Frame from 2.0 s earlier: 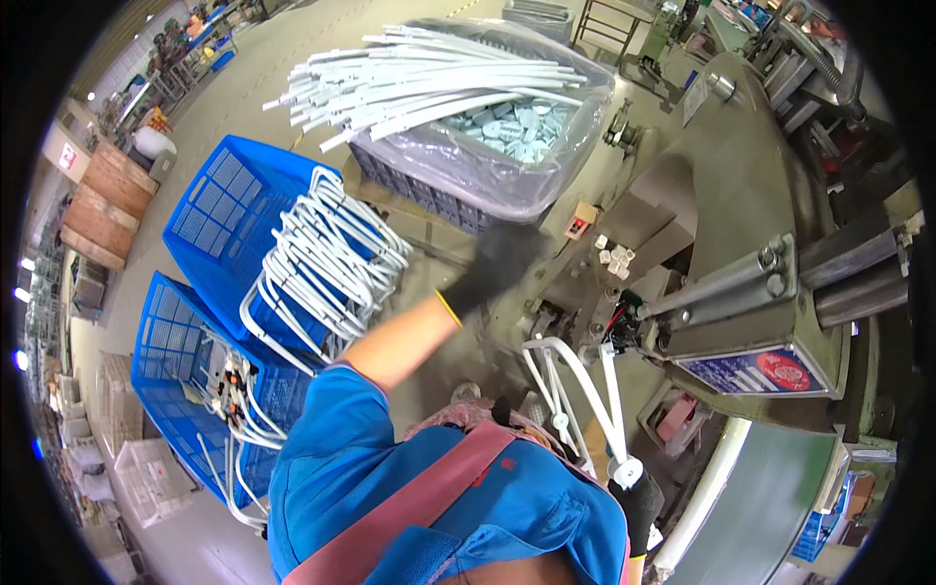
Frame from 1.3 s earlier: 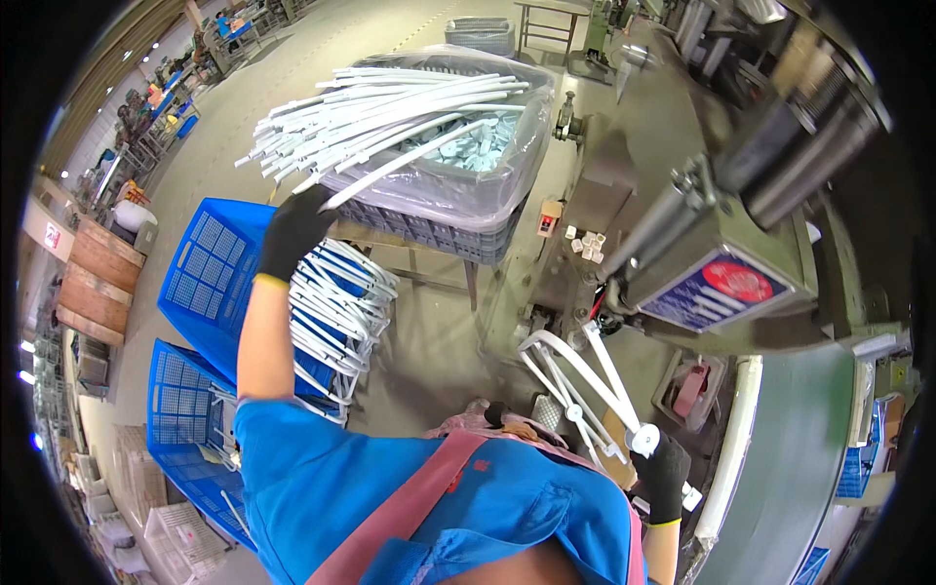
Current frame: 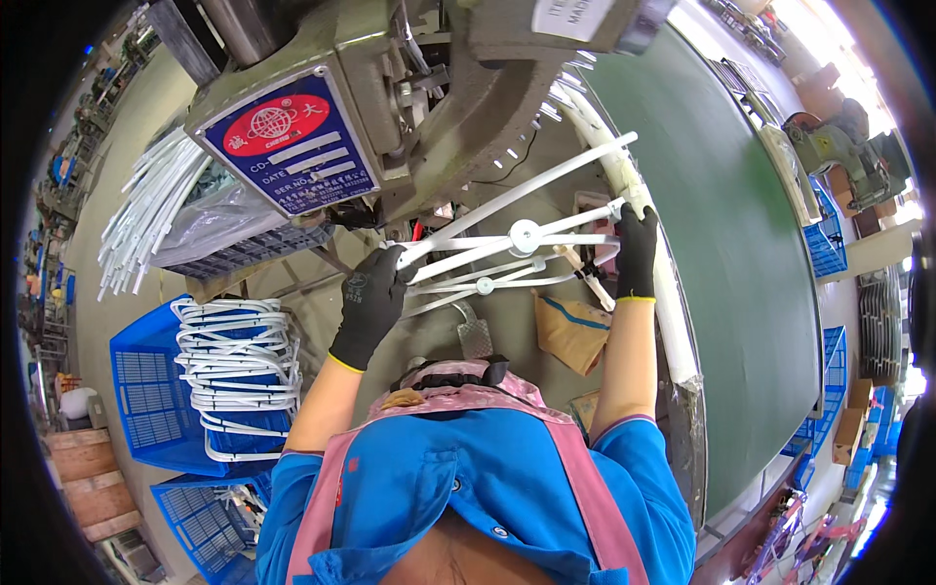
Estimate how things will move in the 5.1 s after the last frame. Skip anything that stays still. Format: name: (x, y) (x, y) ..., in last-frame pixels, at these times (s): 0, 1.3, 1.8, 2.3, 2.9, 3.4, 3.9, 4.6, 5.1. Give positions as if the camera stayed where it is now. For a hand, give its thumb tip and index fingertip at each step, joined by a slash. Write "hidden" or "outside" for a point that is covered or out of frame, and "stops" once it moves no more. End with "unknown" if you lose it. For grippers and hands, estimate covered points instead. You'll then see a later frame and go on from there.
white folding tube frame with round hubs: (515, 256) (501, 286) (485, 304) (481, 303) (483, 311) (470, 305) (466, 298) (487, 324) (758, 147)
curved white tube: (519, 192) (487, 256) (511, 264) (514, 260) (522, 270) (455, 262) (459, 260) (502, 297) (711, 147)
left hand: (410, 271)/(402, 256) (373, 306)/(372, 280) (392, 276)/(387, 241) (395, 242)/(403, 224) (402, 253)/(412, 230) (372, 252)/(376, 219) (373, 253)/(378, 216) (366, 404)/(366, 374) (593, 267)/(599, 219)
right hand: (626, 207)/(635, 203) (621, 223)/(612, 223) (460, 282)/(443, 255) (438, 252)/(423, 236) (435, 255)/(427, 242) (539, 327)/(536, 286) (539, 321)/(537, 284) (482, 324)/(460, 312) (782, 188)/(785, 147)

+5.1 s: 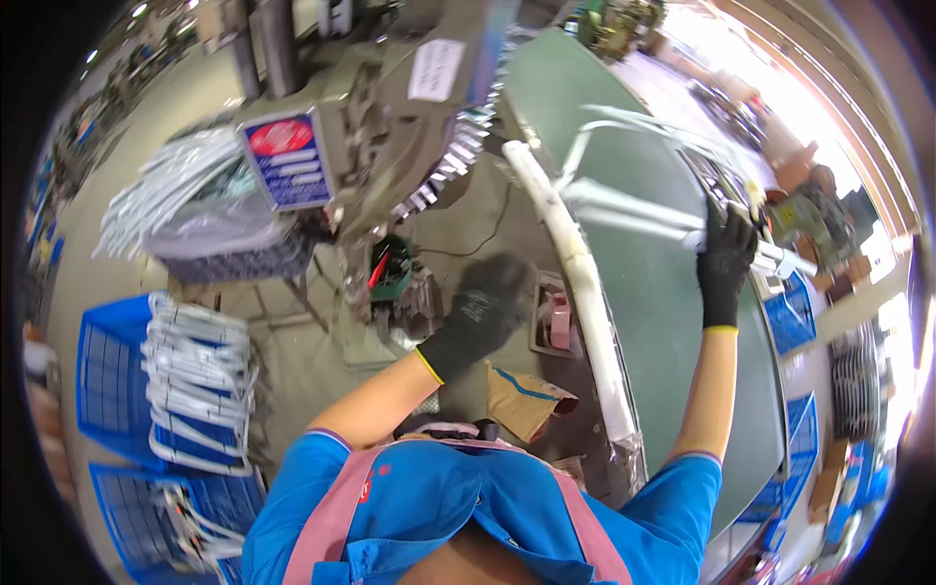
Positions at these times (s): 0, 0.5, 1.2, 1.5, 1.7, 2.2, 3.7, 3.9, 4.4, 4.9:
white folding tube frame with round hubs: (665, 190) (561, 143) (561, 143) (561, 143) (561, 143) (561, 143) (561, 143) (561, 143) hidden hidden
white U-shaped tube frame with black and orange clips: hidden (217, 532) (208, 514) (198, 508) (177, 517) (150, 545) (229, 460) (277, 435) (317, 347) (324, 333)
white U-shaped tube frame with end brackets: hidden (196, 446) (196, 446) (196, 446) (196, 446) (191, 446) (327, 465) (371, 438) (338, 370) (335, 358)
left hand: (521, 313)/(527, 268) (309, 549)/(314, 556) (180, 502)/(182, 500) (171, 489)/(183, 487) (166, 507)/(175, 511) outside (219, 526)/(207, 488) (258, 475)/(259, 442) (259, 257)/(274, 238) (272, 191)/(275, 185)
right hand: (715, 240)/(715, 199) (477, 382)/(469, 372) (315, 438)/(308, 428) (295, 440)/(294, 430) (246, 434)/(244, 427) (189, 456)/(198, 454) (451, 385)/(477, 386) (479, 389)/(506, 393) (405, 385)/(399, 374) (383, 385)/(380, 380)

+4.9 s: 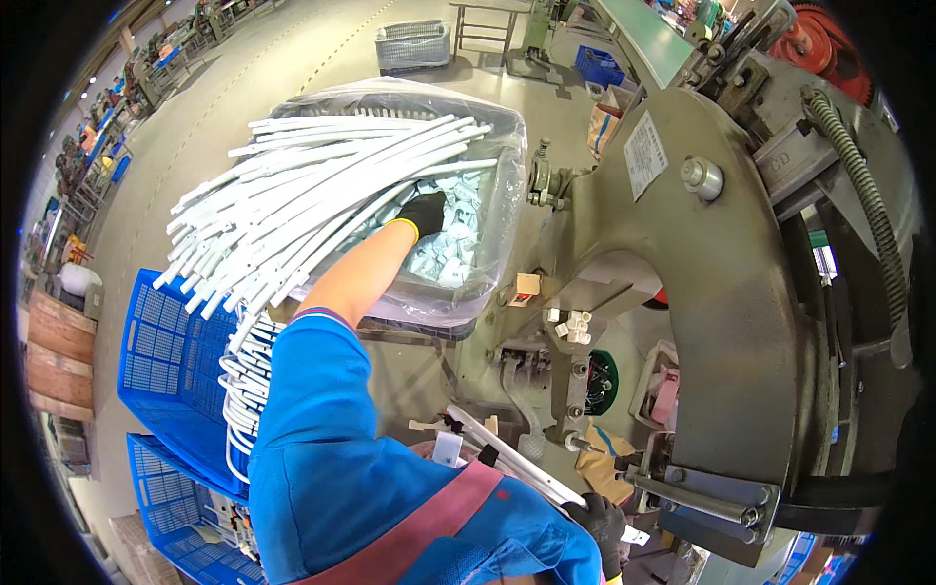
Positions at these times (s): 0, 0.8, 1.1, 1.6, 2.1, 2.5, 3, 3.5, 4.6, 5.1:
white U-shaped tube frame with black and orange clips: (512, 453) (511, 444) (513, 442) (511, 447) (509, 445) (527, 451) (571, 483) (574, 482) (544, 426) (543, 439)
white U-shaped tube frame with end brackets: (512, 471) (510, 461) (503, 465) (499, 471) (497, 473) (513, 481) (549, 511) (553, 513) (551, 487) (557, 437)
round pale plastic hub cap: hidden hidden hidden hidden hidden (490, 288) (601, 452) (593, 451) stops
left hand: (436, 222)/(438, 211) (434, 219)/(452, 205) (436, 206)/(443, 213) (478, 248)/(486, 238) (431, 262)/(435, 266) (471, 301)/(481, 277) (600, 454)/(602, 431) (569, 447)/(568, 401) (484, 412)/(479, 403) (475, 411)/(475, 400)
right hand: (567, 516)/(565, 511) (553, 508)/(561, 500) (563, 510)/(555, 493) (557, 514)/(556, 497) (557, 512)/(554, 496) (578, 508)/(571, 495) (618, 508)/(610, 503) (628, 494)/(618, 496) (622, 469)/(617, 460) (623, 474)/(626, 457)

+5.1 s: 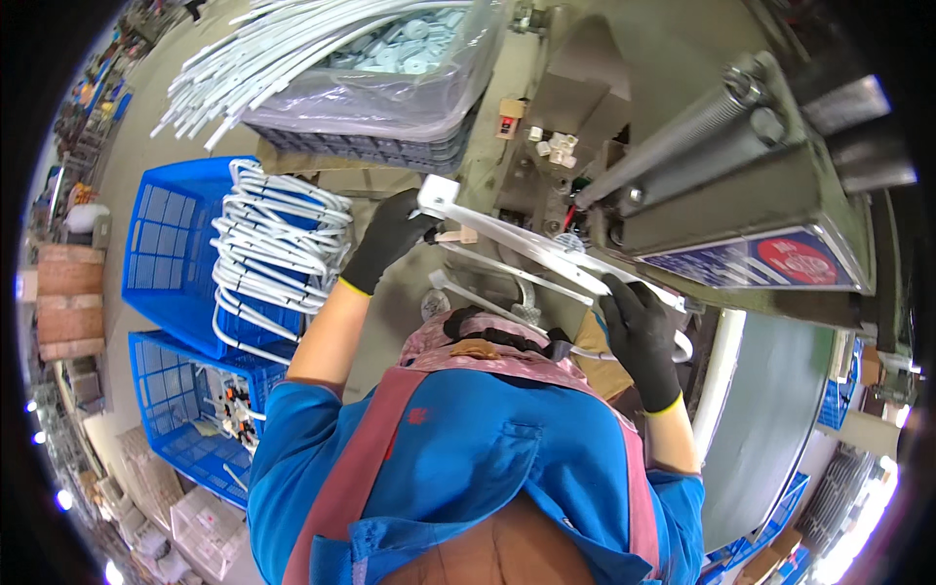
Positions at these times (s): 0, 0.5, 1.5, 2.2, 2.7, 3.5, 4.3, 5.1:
white U-shaped tube frame with black and orange clips: (512, 246) (519, 238) (515, 238) (528, 244) (537, 253) (535, 249) (516, 285) (449, 303)
white U-shaped tube frame with end brackets: (529, 249) (541, 219) (558, 225) (550, 230) (560, 237) (569, 245) (517, 292) (443, 316)
round pale plastic hub cap: hidden hidden (481, 291) (532, 322) (568, 244) (570, 247) (516, 290) (421, 316)
left hand: (440, 213)/(442, 204) (440, 217)/(441, 205) (487, 311)/(488, 279) (543, 354)/(550, 307) (560, 271)/(575, 230) (525, 251)/(552, 203) (481, 301)/(477, 257) (405, 338)/(386, 307)
right hand: (605, 304)/(610, 281) (603, 276)/(607, 260) (582, 315)/(593, 272) (585, 303)/(586, 261) (587, 306)/(593, 263) (611, 319)/(622, 321) (682, 292)/(671, 283) (575, 242)/(575, 238)

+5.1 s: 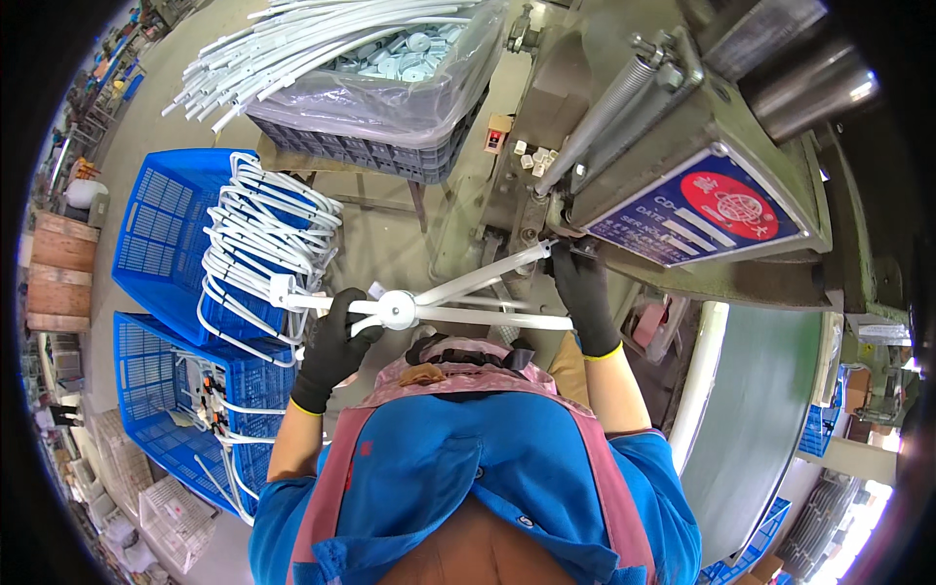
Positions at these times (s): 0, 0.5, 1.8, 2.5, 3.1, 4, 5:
white U-shaped tube frame with black and orange clips: (424, 300) (425, 290) (379, 281) (422, 275) (410, 276) (404, 274) (423, 282)
white U-shaped tube frame with end brackets: (417, 312) (417, 300) (389, 268) (415, 290) (412, 284) (409, 277) (409, 298)
round pale plastic hub cap: (396, 310) (403, 296) (396, 274) (393, 275) (396, 271) (398, 270) (394, 285)
curved white tube: hidden hidden (252, 84) (351, 175) (449, 247) (442, 262) (439, 227)
left hand: (379, 330)/(363, 298) (373, 315)/(366, 277) (264, 139)/(274, 121) (394, 216)/(398, 194) (298, 189)/(314, 186) (295, 195)/(311, 189) (413, 227)/(410, 211)
right hand: (550, 250)/(550, 246) (553, 254)/(545, 263) (483, 293)/(495, 267) (490, 300)/(476, 298) (576, 352)/(583, 338) (584, 366)/(594, 349) (544, 274)/(552, 255)

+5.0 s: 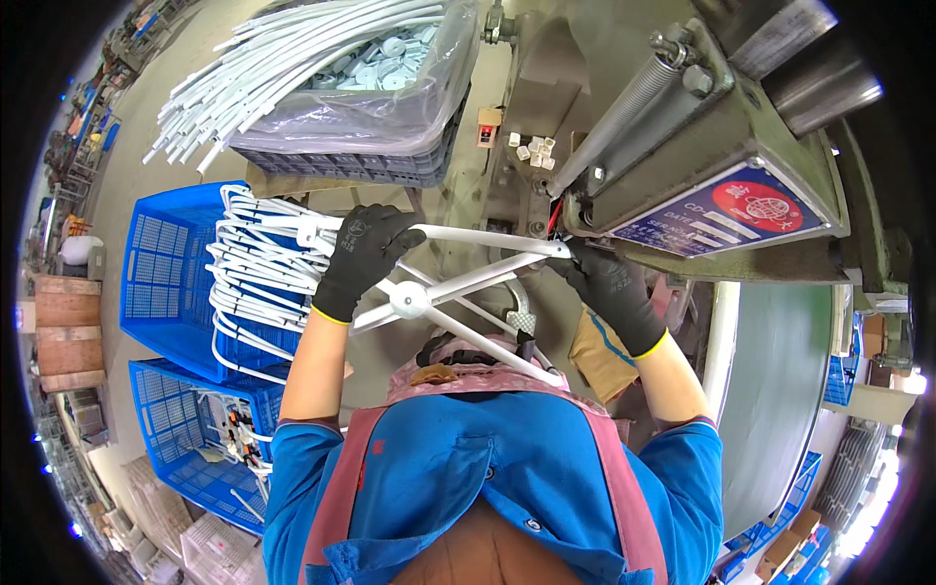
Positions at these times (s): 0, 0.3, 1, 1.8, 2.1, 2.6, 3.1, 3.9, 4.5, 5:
white U-shaped tube frame with black and orange clips: (439, 292) (441, 300) (445, 287) (436, 265) (430, 274) (457, 314) (496, 299) (478, 283) (472, 279) (480, 283)
white U-shaped tube frame with end brackets: (427, 310) (428, 320) (431, 301) (437, 259) (431, 267) (470, 296) (527, 311) (494, 289) (488, 285) (495, 291)
round pale plastic hub cap: (409, 300) (416, 312) (414, 297) (411, 261) (398, 268) (349, 280) hidden hidden hidden hidden
curved white tube: (446, 234) (458, 240) (459, 247) (456, 244) (466, 250) (478, 296) (573, 319) (505, 287) (496, 281) (503, 283)
left hand: (420, 238)/(414, 222) (421, 245)/(415, 231) (381, 253)/(376, 232) (349, 276)/(365, 230) (356, 289)/(368, 231) (343, 252)/(333, 234) (357, 199)/(350, 196) (394, 103)/(395, 95) (406, 97)/(412, 102) (426, 84)/(434, 66)
right hand: (558, 267)/(564, 247) (559, 266)/(563, 243) (556, 335)/(559, 312) (563, 254)/(565, 250) (570, 267)/(564, 253) (640, 343)/(640, 323) (604, 367)/(607, 359) (569, 353)/(574, 338) (566, 345)/(566, 333) (565, 346)/(571, 325)

